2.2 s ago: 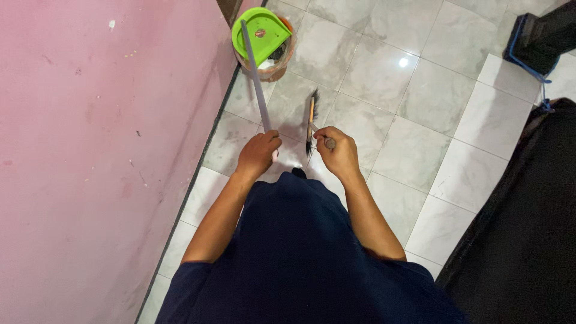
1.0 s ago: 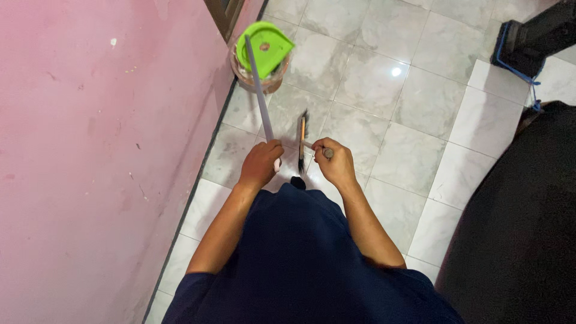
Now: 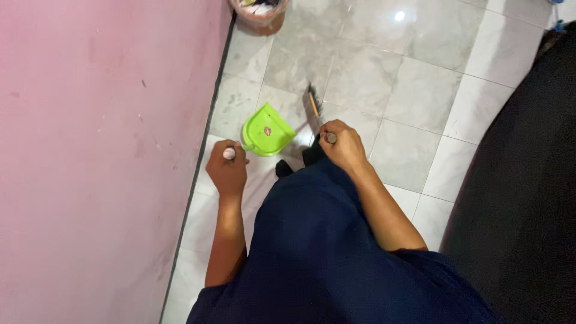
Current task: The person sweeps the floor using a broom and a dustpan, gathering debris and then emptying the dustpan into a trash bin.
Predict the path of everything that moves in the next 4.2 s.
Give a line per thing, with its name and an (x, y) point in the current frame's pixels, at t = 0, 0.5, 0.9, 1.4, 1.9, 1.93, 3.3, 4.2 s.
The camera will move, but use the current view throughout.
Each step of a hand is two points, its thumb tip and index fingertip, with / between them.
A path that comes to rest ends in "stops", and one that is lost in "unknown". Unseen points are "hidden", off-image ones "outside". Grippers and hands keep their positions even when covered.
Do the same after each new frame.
green long-handled dustpan: (265, 133) (304, 122) (348, 118) (411, 114) (432, 75) (434, 72) (463, 10) (446, 11)
broom with black bristles: (314, 110) (370, 146) (457, 168) (517, 168) outside outside outside outside
left hand: (237, 143)/(238, 146) (314, 133)/(308, 138) (413, 122)/(406, 123) (490, 95)/(482, 96) (567, 10)/(557, 10) (569, 8)/(559, 7) outside outside
right hand: (324, 135)/(323, 132) (376, 158)/(374, 154) (466, 171)/(459, 169) (535, 153)/(527, 156) outside outside outside outside

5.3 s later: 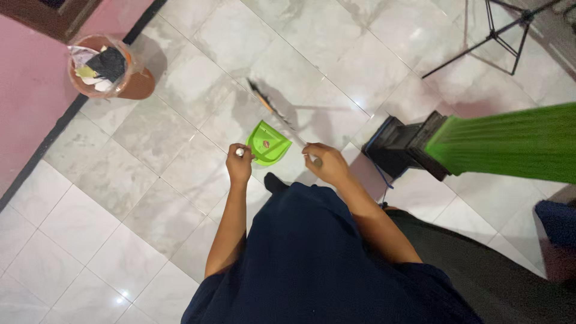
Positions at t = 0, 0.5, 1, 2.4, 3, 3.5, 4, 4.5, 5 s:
broom with black bristles: (272, 106) (324, 76) (320, 50) (232, 1) outside outside outside outside outside
left hand: (247, 144)/(244, 146) (247, 138)/(229, 131) (301, 80)/(290, 77) (269, 22)/(265, 29) outside outside outside outside outside
right hand: (306, 157)/(304, 152) (340, 106)/(340, 100) (327, 75)/(327, 71) outside outside outside outside outside outside

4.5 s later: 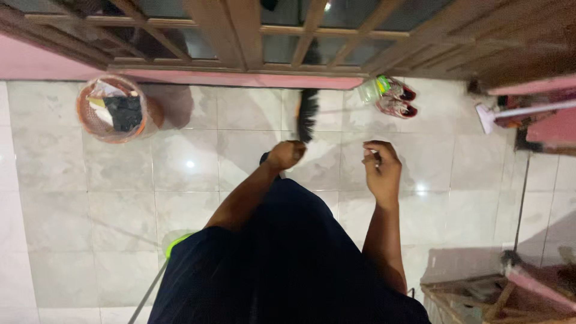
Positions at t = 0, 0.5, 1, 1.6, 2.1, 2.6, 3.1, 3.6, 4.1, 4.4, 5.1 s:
broom with black bristles: (305, 116) (189, 113) (229, 144) (251, 213) (210, 263) (187, 301) (177, 251) (215, 150) (99, 241) (142, 258) (103, 267)
left hand: (305, 151)/(304, 150) (215, 139)/(215, 141) (266, 148)/(264, 149) (287, 228)/(284, 225) (242, 262)/(238, 258) (223, 279)/(217, 272) (209, 247)/(202, 238) (182, 254)/(175, 252) (186, 279)/(181, 273) (184, 294)/(181, 286) outside
right hand: (370, 151)/(368, 146) (285, 118)/(282, 113) (344, 156)/(341, 153) (333, 206)/(330, 202) (253, 294)/(240, 280) (217, 311)/(212, 309) (189, 272)/(197, 268) (207, 184)/(209, 179) (176, 240)/(171, 237) (196, 282)/(193, 277) (164, 249)/(162, 249)

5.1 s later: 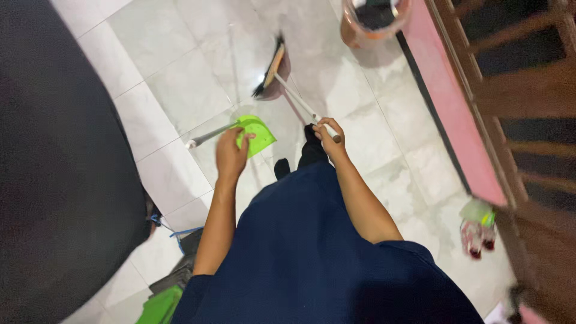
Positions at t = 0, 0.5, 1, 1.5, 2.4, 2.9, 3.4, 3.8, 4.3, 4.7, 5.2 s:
green long-handled dustpan: (252, 134) (246, 137) (237, 158) (233, 180) (231, 187) (231, 187) (231, 187) hidden hidden hidden hidden
broom with black bristles: (277, 76) (223, 87) (154, 169) (161, 220) outside (62, 94) outside outside outside outside outside
left hand: (247, 135)/(242, 128) (200, 149)/(195, 145) (185, 205)/(185, 214) (192, 222)/(200, 222) (191, 83)/(181, 88) (127, 83)/(120, 87) (64, 51)/(62, 53) outside outside outside outside
right hand: (322, 124)/(320, 122) (282, 89)/(280, 91) (214, 145)/(212, 148) (197, 180)/(195, 181) (225, 18)/(225, 15) (121, 61)/(117, 62) outside outside outside outside outside

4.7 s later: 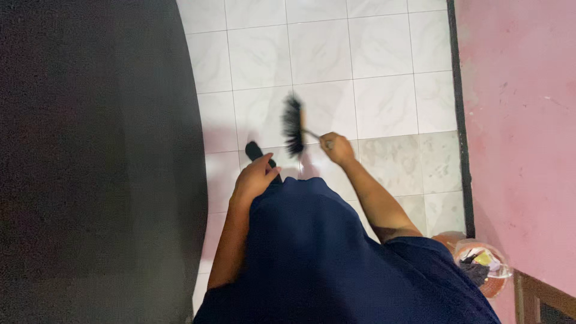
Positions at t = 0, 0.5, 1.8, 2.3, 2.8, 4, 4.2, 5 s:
broom with black bristles: (299, 128) (308, 65) outside outside outside outside outside outside
left hand: (279, 170)/(271, 154) (244, 101)/(238, 91) outside outside outside outside outside outside
right hand: (319, 143)/(319, 141) (285, 85)/(284, 85) outside outside outside outside outside outside

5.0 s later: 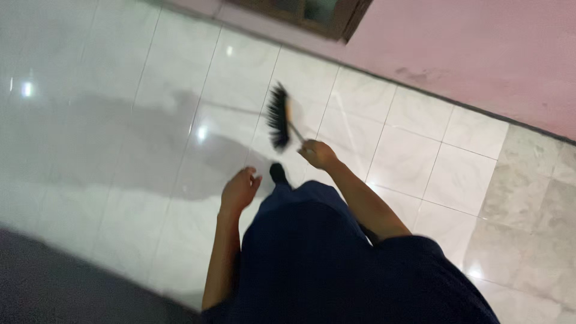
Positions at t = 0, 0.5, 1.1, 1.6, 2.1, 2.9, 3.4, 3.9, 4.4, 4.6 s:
broom with black bristles: (284, 120) (373, 142) (303, 136) (401, 229) (303, 150) (359, 225) (319, 266) (345, 234) (457, 135) (433, 225)
left hand: (260, 171)/(253, 165) (265, 181)/(259, 174) (264, 181)/(261, 172) (277, 185)/(277, 175) (277, 183)/(277, 173) (297, 234)/(318, 231) (302, 272)/(307, 270) (329, 198)/(330, 198) (398, 219)/(398, 215) (383, 280)/(382, 281)
right hand: (299, 152)/(303, 151) (329, 156)/(333, 159) (303, 181)/(303, 178) (343, 213)/(344, 216) (285, 199)/(288, 198) (317, 243)/(325, 245) outside (368, 312)/(366, 313) (388, 315)/(386, 318) outside

